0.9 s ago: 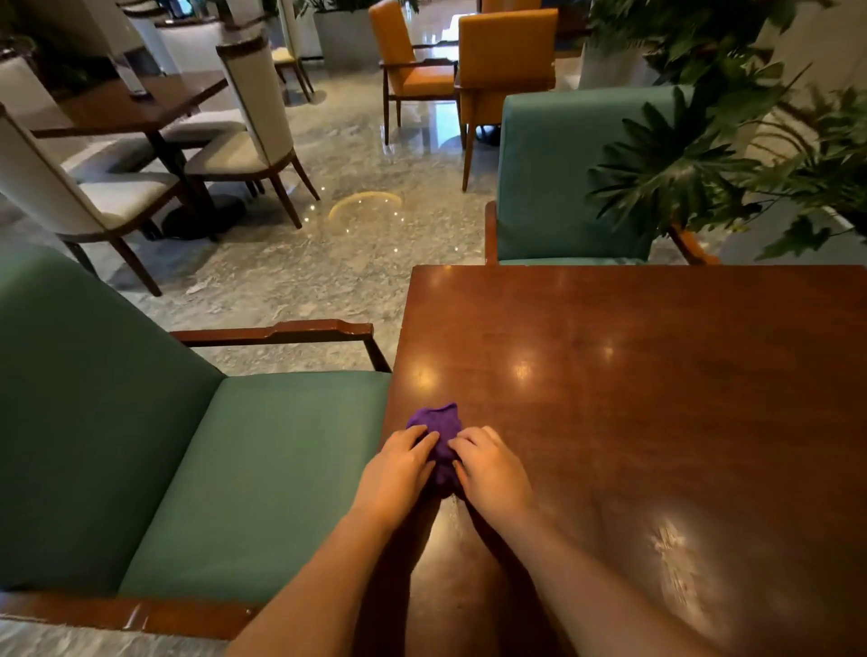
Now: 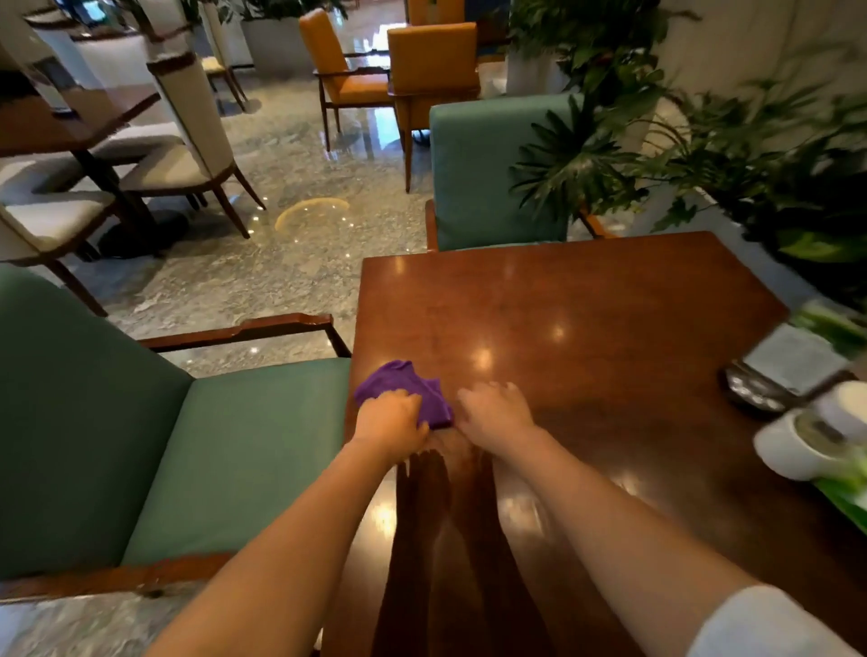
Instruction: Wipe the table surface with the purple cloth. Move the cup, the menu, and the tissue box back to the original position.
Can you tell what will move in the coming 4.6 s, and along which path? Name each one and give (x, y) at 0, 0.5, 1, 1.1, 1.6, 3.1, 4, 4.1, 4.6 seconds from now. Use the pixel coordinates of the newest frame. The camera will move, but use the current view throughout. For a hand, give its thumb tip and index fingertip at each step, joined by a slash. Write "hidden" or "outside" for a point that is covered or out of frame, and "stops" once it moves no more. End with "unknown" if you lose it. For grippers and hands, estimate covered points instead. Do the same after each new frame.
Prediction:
white lidded cup: (817, 433) (817, 433) (830, 419) (810, 432) (797, 431) (499, 398) (507, 397) stops
left hand: (430, 420)/(417, 411) (608, 485)/(592, 456) (711, 495)/(690, 448) (712, 500)/(689, 455) (671, 549)/(633, 494) stops
right hand: (461, 416)/(468, 403) (648, 489)/(658, 467) (856, 454)/outside outside (847, 440)/(842, 386) (510, 398)/(489, 365) (812, 358)/(831, 305) (822, 358)/(845, 301) (835, 328)/(833, 315)

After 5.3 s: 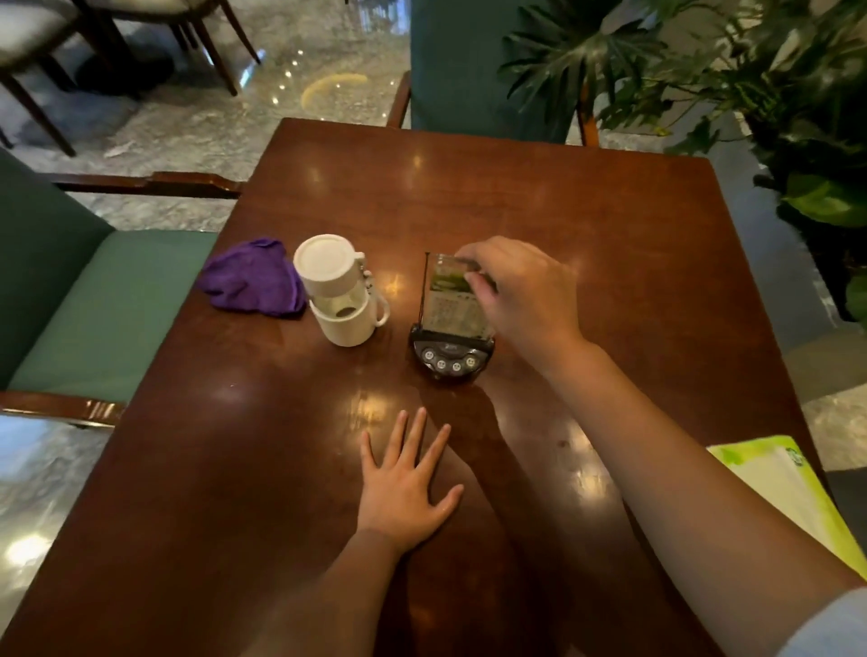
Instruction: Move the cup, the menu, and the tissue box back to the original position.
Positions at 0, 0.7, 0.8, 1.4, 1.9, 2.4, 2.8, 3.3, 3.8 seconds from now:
acrylic menu stand with black base: (455, 314) (416, 301) stops
green tissue pack: (790, 501) (790, 501) (790, 501) (790, 501) (790, 501) (709, 540) (610, 442) (533, 352) (533, 343)
right hand: (472, 273)/(461, 256) (415, 249)/(401, 237) (415, 249)/(403, 238) (435, 306)/(443, 237) (674, 534)/(756, 450) (641, 550)/(684, 439) (583, 454)/(559, 370) (542, 371)/(495, 311) (517, 359)/(516, 308)

